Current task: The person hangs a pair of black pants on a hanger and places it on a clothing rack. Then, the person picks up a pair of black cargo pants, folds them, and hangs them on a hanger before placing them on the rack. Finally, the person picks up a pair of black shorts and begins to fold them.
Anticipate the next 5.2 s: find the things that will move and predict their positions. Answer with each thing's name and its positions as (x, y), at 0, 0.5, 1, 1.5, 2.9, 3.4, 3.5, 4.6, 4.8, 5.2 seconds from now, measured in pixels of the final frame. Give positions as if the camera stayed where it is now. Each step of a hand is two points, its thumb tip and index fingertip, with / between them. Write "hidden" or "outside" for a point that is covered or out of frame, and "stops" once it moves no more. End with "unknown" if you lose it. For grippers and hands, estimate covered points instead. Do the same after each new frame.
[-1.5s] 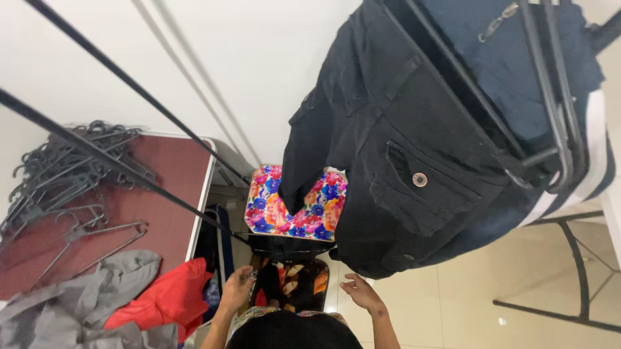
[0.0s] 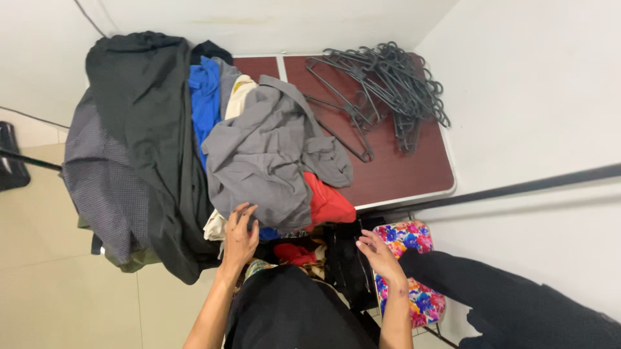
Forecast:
black drawstring pants: (155, 145) (155, 145) (155, 145) (155, 145) (121, 128) (136, 128) (131, 128) (178, 132) (210, 164) (188, 173)
left hand: (254, 221)/(253, 206) (195, 203)/(173, 186) (234, 236)/(213, 218) (255, 254)/(237, 237) (201, 199)/(183, 174) (186, 203)/(171, 186) (155, 183)/(138, 171) (239, 179)/(236, 175) (274, 214)/(272, 210) (324, 245)/(345, 212)
right hand: (359, 244)/(362, 232) (337, 227)/(339, 215) (327, 214)/(326, 200) (328, 213)/(323, 199) (247, 171)/(251, 154) (217, 165)/(217, 134) (220, 190)/(206, 160) (287, 185)/(290, 159) (281, 175)/(293, 153) (282, 183)/(292, 158)

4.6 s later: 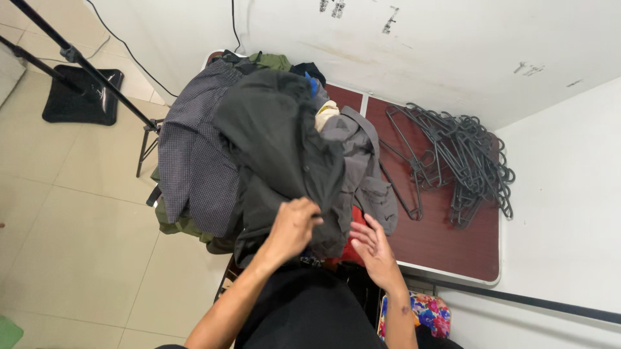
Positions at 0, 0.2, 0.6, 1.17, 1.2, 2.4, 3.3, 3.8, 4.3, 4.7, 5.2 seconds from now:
black drawstring pants: (286, 160) (297, 194) (285, 204) (285, 204) (285, 204) (290, 193) (279, 200) (268, 218) (314, 271) (346, 264) (335, 327)
left hand: (317, 219)/(316, 214) (335, 265)/(334, 260) outside (449, 294)/(473, 276) (448, 291)/(472, 274) (340, 242)/(329, 214) (283, 282)/(281, 276) (185, 242)/(186, 240) (152, 255)/(139, 252) (190, 232)/(185, 227) (162, 273)/(176, 285)
right hand: (355, 241)/(366, 216) (350, 225)/(367, 207) (345, 230)/(362, 209) (354, 238)/(367, 218) (354, 238)/(367, 218) (318, 256)/(361, 210) (323, 221)/(357, 181) (330, 203)/(344, 172) (458, 278)/(502, 269) (478, 257)/(549, 248) (441, 339)/(483, 295)

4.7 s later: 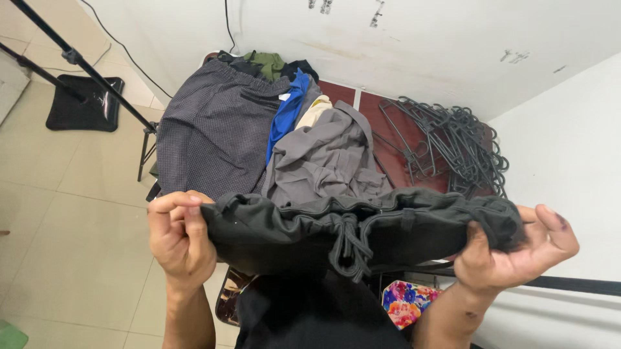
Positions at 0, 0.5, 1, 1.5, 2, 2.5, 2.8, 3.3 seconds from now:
black drawstring pants: (344, 233) (339, 287) (332, 202) (301, 211) (332, 285) (293, 190) (315, 259) (287, 174)
left hand: (196, 207)/(191, 200) (170, 235)/(184, 248) (274, 197)/(264, 178) (252, 165)/(256, 154) (199, 190)/(199, 177) (200, 147)/(198, 139) (202, 186)/(199, 173) (218, 118)/(211, 109)
right hand: (469, 223)/(536, 213) (437, 308)/(476, 262) (419, 177)/(455, 162) (376, 211)/(384, 169) (462, 230)/(512, 190) (418, 167)/(435, 149) (430, 218)/(442, 173) (371, 142)/(387, 117)

